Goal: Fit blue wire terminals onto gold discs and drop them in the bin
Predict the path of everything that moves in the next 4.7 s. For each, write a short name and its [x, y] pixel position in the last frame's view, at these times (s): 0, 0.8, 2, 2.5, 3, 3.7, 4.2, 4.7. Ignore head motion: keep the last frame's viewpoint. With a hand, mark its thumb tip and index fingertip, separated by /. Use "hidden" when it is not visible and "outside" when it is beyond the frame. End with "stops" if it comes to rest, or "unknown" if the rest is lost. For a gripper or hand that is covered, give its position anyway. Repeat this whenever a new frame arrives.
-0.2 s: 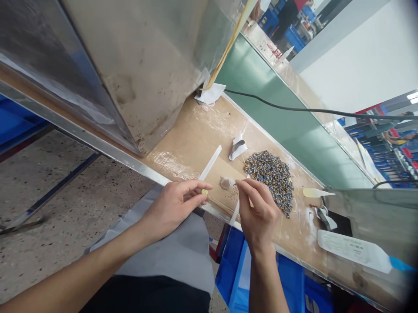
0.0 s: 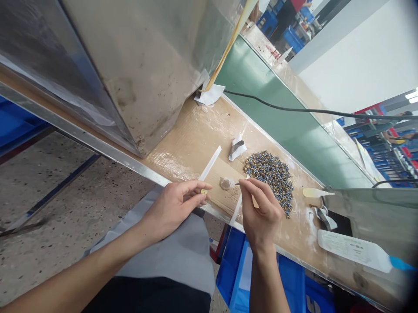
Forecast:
small gold disc: [204, 191] [214, 204] [217, 215] [217, 217] [219, 224] [224, 222] [238, 238] [257, 268]
blue wire terminal: [236, 184] [236, 202] [221, 215] [221, 218] [223, 226] [225, 227] [240, 248] [258, 271]
left hand: [208, 194]/[213, 189] [220, 209]/[224, 199] [219, 219]/[234, 206] [218, 221]/[241, 211] [218, 227]/[238, 221] [223, 226]/[232, 227] [232, 239]/[236, 247] [266, 274]/[246, 268]
right hand: [246, 187]/[239, 182] [245, 206]/[243, 202] [233, 222]/[225, 219] [228, 234]/[221, 228] [229, 246]/[219, 238] [229, 242]/[226, 240] [244, 240]/[241, 237] [263, 277]/[260, 267]

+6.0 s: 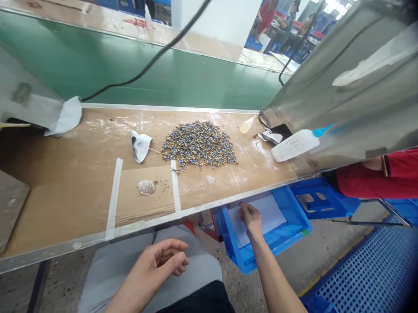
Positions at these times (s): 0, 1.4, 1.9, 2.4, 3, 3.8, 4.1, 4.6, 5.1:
blue wire terminal: hidden hidden hidden hidden hidden [129, 197] [128, 197] [129, 187] [112, 233]
right hand: [242, 198]/[241, 207] [185, 185]/[189, 185] [179, 179]/[181, 186] [180, 186]/[175, 185] [178, 188]/[176, 191] [139, 194]/[127, 195] [139, 193]/[125, 196] [141, 185]/[128, 186] [129, 230]/[104, 236]

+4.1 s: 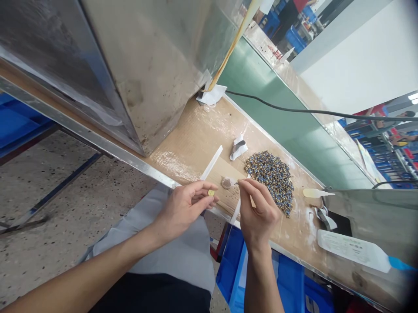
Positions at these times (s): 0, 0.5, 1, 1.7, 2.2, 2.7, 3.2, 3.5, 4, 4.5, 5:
small gold disc: [211, 193] [211, 193] [222, 204] [224, 207] [222, 212] [224, 211] [239, 228] [249, 235] hidden hidden hidden
blue wire terminal: [236, 183] [242, 178] [230, 205] [230, 210] [227, 215] [225, 216] [240, 235] [250, 242] hidden hidden hidden
left hand: [215, 196]/[219, 190] [216, 197]/[220, 190] [228, 210]/[235, 200] [229, 213]/[237, 200] [225, 218]/[239, 209] [226, 215]/[233, 208] [233, 229]/[236, 237] [246, 238]/[242, 244] [254, 261]/[240, 250] [244, 255]/[233, 248] [236, 246]/[228, 246]
right hand: [245, 187]/[238, 182] [250, 183]/[246, 178] [236, 211]/[235, 207] [236, 215]/[235, 213] [231, 227]/[230, 224] [233, 228]/[234, 222] [244, 231]/[240, 228] [256, 238]/[256, 235] [271, 252]/[266, 248] [244, 234]/[243, 235] [258, 240]/[252, 245]

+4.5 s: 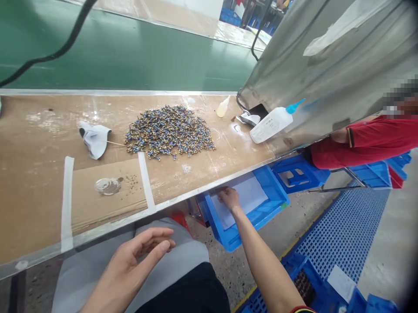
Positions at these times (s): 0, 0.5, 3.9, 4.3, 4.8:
left hand: [170, 239]/[173, 235] [156, 241]/[165, 240] unknown
right hand: [215, 190]/[217, 190] [221, 186]/[222, 193] [94, 195]/[69, 202] [91, 197]/[71, 203] [89, 194]/[70, 199]

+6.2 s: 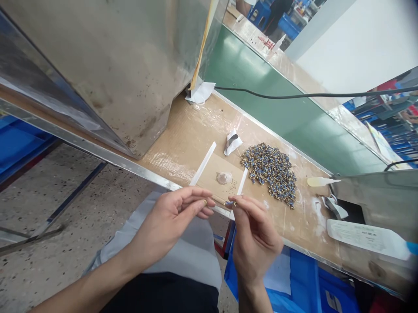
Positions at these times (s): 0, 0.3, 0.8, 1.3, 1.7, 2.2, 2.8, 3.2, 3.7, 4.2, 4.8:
small gold disc: hidden hidden hidden hidden [219, 209] [219, 210] [219, 211] [218, 213] [218, 218] [217, 217] [228, 226]
blue wire terminal: [230, 204] [244, 201] [246, 203] [242, 206] [227, 212] [225, 212] [224, 212] [223, 215] [221, 222] [219, 221] [229, 234]
left hand: [209, 200]/[215, 197] [206, 198]/[208, 196] [208, 196]/[208, 192] [218, 204]/[220, 200] [223, 214]/[231, 202] [224, 215]/[233, 200] [223, 217]/[233, 201] [219, 219]/[233, 208] [217, 225]/[235, 214] [219, 220]/[234, 217] [224, 226]/[236, 229]
right hand: [237, 208]/[236, 204] [251, 205]/[250, 200] [254, 206]/[253, 201] [249, 210]/[248, 206] [235, 217]/[234, 212] [232, 216]/[232, 211] [232, 219]/[230, 214] [227, 227]/[228, 224] [224, 237]/[219, 234] [220, 240]/[214, 236] [233, 230]/[230, 227]

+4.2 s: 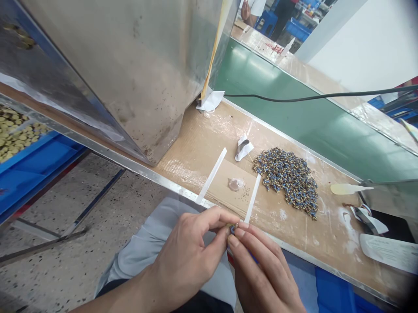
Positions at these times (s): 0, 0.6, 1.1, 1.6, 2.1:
small gold disc: [231, 225] [242, 235] [266, 253] hidden hidden
blue wire terminal: [233, 230] [243, 244] [265, 259] hidden hidden
left hand: [233, 228]/[249, 225] [238, 235]/[251, 238] [265, 257]/[255, 257] [274, 273]/[262, 269] [265, 264]/[253, 262]
right hand: [234, 250]/[228, 244] [248, 239]/[245, 237] [274, 265]/[276, 253] [294, 258]/[288, 257] [271, 243]/[270, 245]

